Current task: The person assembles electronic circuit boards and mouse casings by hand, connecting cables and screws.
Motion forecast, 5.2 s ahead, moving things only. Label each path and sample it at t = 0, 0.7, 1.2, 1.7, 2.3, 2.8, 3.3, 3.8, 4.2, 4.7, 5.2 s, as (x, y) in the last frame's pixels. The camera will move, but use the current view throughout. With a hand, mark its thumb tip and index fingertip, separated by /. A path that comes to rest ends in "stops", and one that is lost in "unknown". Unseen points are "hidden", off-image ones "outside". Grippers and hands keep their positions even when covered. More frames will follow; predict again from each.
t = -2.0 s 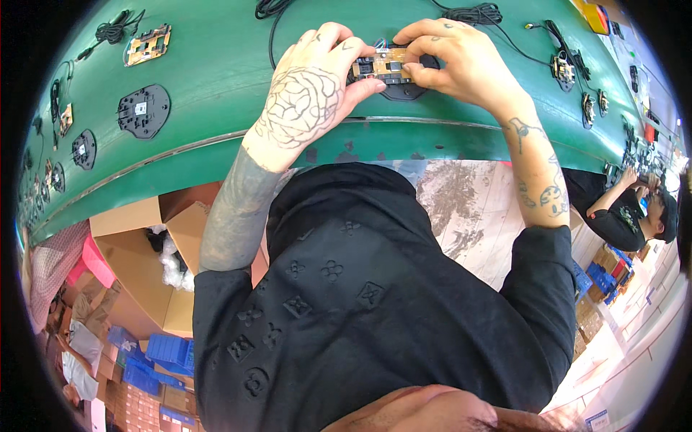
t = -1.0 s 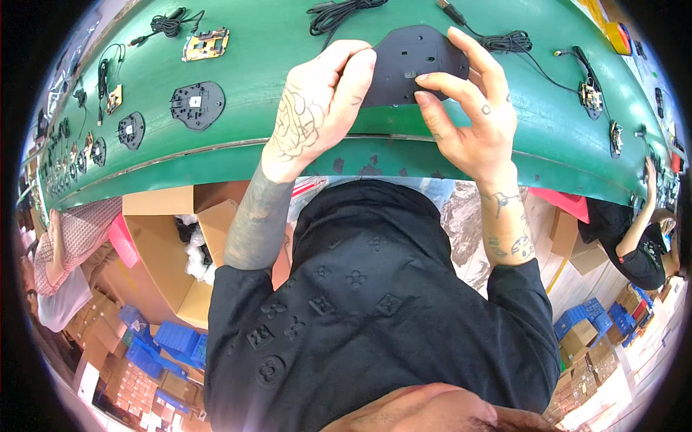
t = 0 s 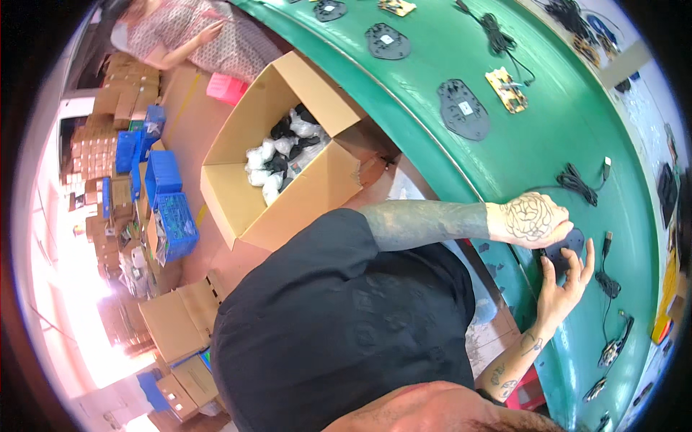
mouse base with wired circuit board: (563, 251) (574, 274) (573, 259) (564, 258) (562, 259) (562, 255) (563, 254) (565, 257) (570, 248) (597, 307) (597, 307)
black plastic mouse base: (464, 109) (464, 109) (464, 109) (464, 109) (464, 109) (464, 109) (464, 109) (464, 109) (464, 109) (486, 142) (526, 196)
circuit board with USB cable: (506, 90) (506, 90) (506, 90) (506, 90) (506, 90) (506, 90) (506, 90) (506, 90) (506, 90) (506, 90) (586, 213)
left hand: (562, 232)/(551, 225) (560, 231)/(556, 229) (535, 246)/(556, 244) (541, 244)/(557, 231) (537, 250)/(556, 233) (534, 239)/(553, 223) (536, 215)/(541, 214) (543, 219)/(545, 216) (546, 204)/(559, 181) (458, 140)/(475, 111) (525, 210)/(547, 170)
right hand: (546, 259)/(563, 250) (551, 268)/(579, 249) (555, 297)/(557, 283) (554, 263)/(564, 253) (549, 270)/(563, 256) (556, 261)/(563, 257) (555, 261)/(561, 256) (556, 264)/(566, 256) (554, 250)/(566, 238) (531, 145)/(550, 124) (603, 208)/(609, 207)

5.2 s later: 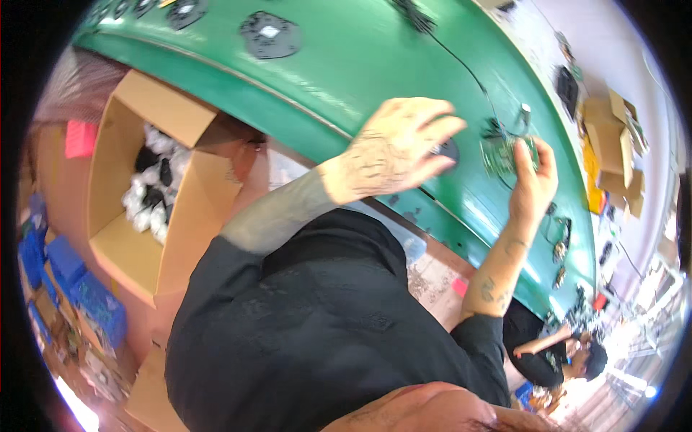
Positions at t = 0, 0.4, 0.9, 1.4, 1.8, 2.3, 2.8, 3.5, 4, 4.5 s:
black plastic mouse base: (441, 152) (437, 157) (433, 155) (435, 155) (438, 157) (440, 160) (438, 166) (439, 162) (445, 164) (444, 165)
circuit board with USB cable: (506, 154) (494, 148) (467, 127) (471, 122) (466, 142) (446, 152) (445, 154) stops
left hand: (443, 164)/(459, 124) (457, 134)/(440, 124) (408, 133)/(398, 127) (409, 130)/(425, 127) (406, 134)/(428, 126) (410, 145)/(431, 128) (420, 163)/(430, 134) (418, 160)/(438, 135) (421, 161)/(437, 132) (421, 161)/(432, 135)
right hand: (514, 139)/(519, 136) (480, 145)/(489, 116) (444, 129)/(460, 99) (448, 123)/(470, 102) (464, 155)/(470, 133) (436, 171)/(434, 154) (444, 180)/(442, 163) (443, 178)/(442, 162) (455, 167)/(458, 157) (448, 166)/(452, 159)

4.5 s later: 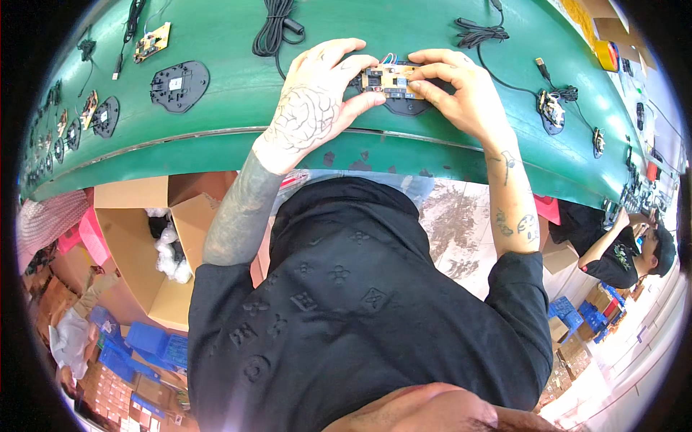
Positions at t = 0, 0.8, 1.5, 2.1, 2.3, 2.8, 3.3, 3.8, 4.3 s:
black plastic mouse base: (399, 90) (404, 88) (407, 88) (486, 62) (490, 67) (502, 79) stops
circuit board with USB cable: (393, 81) (398, 81) (402, 81) (484, 58) (489, 62) (502, 73) stops
black plastic mouse base: (180, 86) (180, 86) (180, 86) (203, 84) (209, 79) (284, 78) (314, 80) (326, 83) (334, 79)
circuit board with USB cable: (152, 42) (152, 42) (152, 42) (152, 42) (152, 42) (220, 19) (329, 36) (329, 35) (332, 26)
left hand: (376, 97)/(370, 62) (350, 90)/(349, 78) (365, 81)/(363, 74) (215, 74)/(201, 63) (219, 87)/(196, 63) (300, 98)/(269, 59) (291, 60)/(280, 50) (284, 76)/(273, 74) (293, 72)/(308, 61)
right hand: (414, 86)/(414, 75) (415, 86)/(417, 75) (418, 86)/(418, 76) (482, 66)/(485, 58) (406, 30)/(410, 12) (242, 1)/outside (357, 31)/(351, 6) (329, 44)/(343, 12) (340, 32)/(352, 5)

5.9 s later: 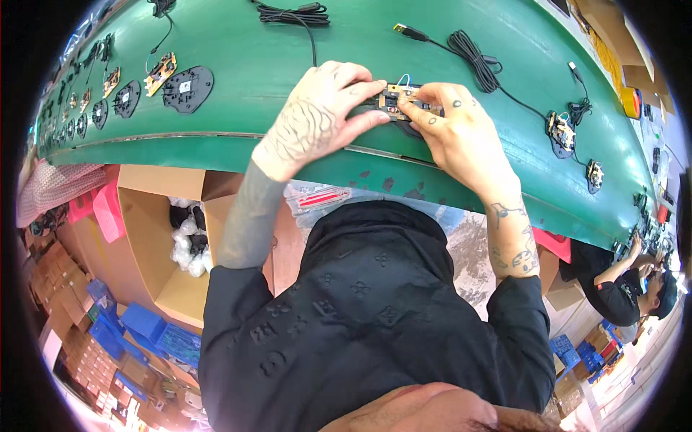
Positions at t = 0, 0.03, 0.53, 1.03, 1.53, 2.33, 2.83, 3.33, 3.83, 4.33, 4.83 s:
black plastic mouse base: (407, 112) (406, 112) (411, 118) (413, 116) (411, 116) (415, 114) (415, 114) (415, 112) (411, 87) (401, 89) (403, 99)
circuit board with USB cable: (404, 100) (404, 100) (406, 104) (409, 103) (408, 103) (414, 105) (408, 104) (409, 102) (407, 97) (405, 92) (402, 85)
left hand: (377, 117)/(384, 87) (380, 119)/(385, 87) (388, 127)/(388, 92) (387, 125)/(388, 89) (384, 126)/(387, 93) (390, 113)/(395, 86) (394, 117)/(394, 91) (391, 121)/(395, 91) (370, 66)/(373, 65) (364, 73)/(368, 67) (374, 92)/(386, 75)
right hand: (424, 123)/(407, 102) (424, 123)/(407, 102) (426, 131)/(410, 110) (427, 135)/(410, 108) (433, 133)/(409, 103) (427, 116)/(428, 91) (432, 110)/(433, 100) (427, 107)/(427, 96) (421, 111)/(430, 83) (390, 123)/(400, 95) (460, 90)/(485, 61)

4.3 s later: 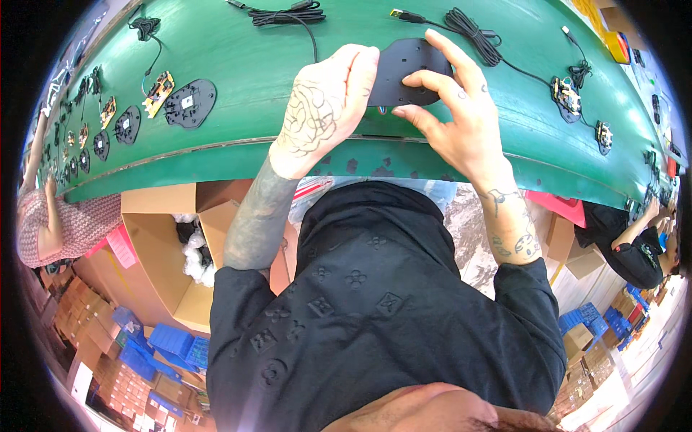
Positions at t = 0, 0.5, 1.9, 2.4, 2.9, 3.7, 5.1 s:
black plastic mouse base: (409, 73) (412, 82) (405, 88) (405, 88) (407, 88) (404, 84) (498, 96)
circuit board with USB cable: (414, 75) (412, 69) (396, 80) (398, 80) (398, 79) (393, 75) (497, 88)
black plastic mouse base: (190, 104) (190, 104) (190, 104) (190, 104) (190, 104) (190, 104) (321, 88)
circuit board with USB cable: (159, 94) (159, 94) (159, 94) (159, 94) (159, 94) (159, 94) (315, 26)
left hand: (371, 62)/(373, 56) (382, 80)/(392, 61) (350, 79)/(351, 74) (357, 79)/(355, 75) (360, 77)/(357, 76) (358, 73)/(357, 70) (308, 123)/(303, 88)
right hand: (403, 108)/(409, 79) (467, 67)/(486, 36) (421, 83)/(424, 76) (422, 83)/(426, 75) (423, 81)/(426, 74) (413, 77)/(415, 67) outside/(353, 5)

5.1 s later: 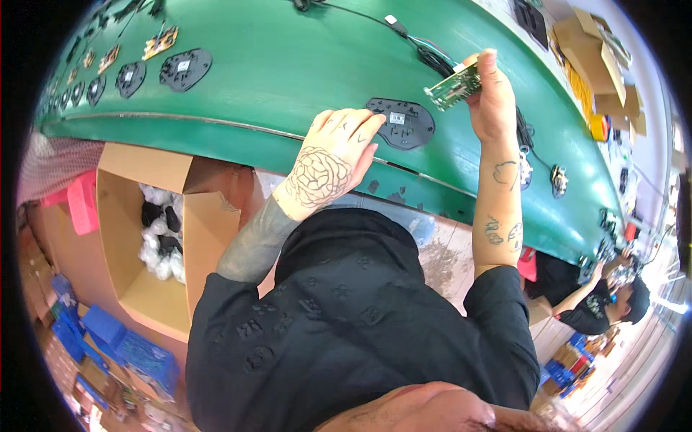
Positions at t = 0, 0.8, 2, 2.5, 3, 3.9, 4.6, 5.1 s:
black plastic mouse base: (398, 123) (400, 126) (401, 129) (412, 132) (414, 134) (413, 140) (409, 136) (397, 143)
circuit board with USB cable: (454, 86) (447, 108) (421, 85) (426, 101) (407, 128) (410, 130) (407, 127) (397, 133)
left hand: (367, 147)/(381, 117) (401, 126)/(406, 78) (364, 114)/(367, 104) (381, 124)/(394, 114) (380, 120)/(397, 105) (391, 146)/(395, 117) (390, 138)/(396, 110) (378, 147)/(386, 121)
right hand: (476, 43)/(452, 70) (446, 111)/(426, 58) (417, 93)/(423, 61) (434, 111)/(435, 87) (418, 147)/(410, 132) (427, 155)/(412, 139) (419, 147)/(410, 134) (413, 153)/(405, 136)

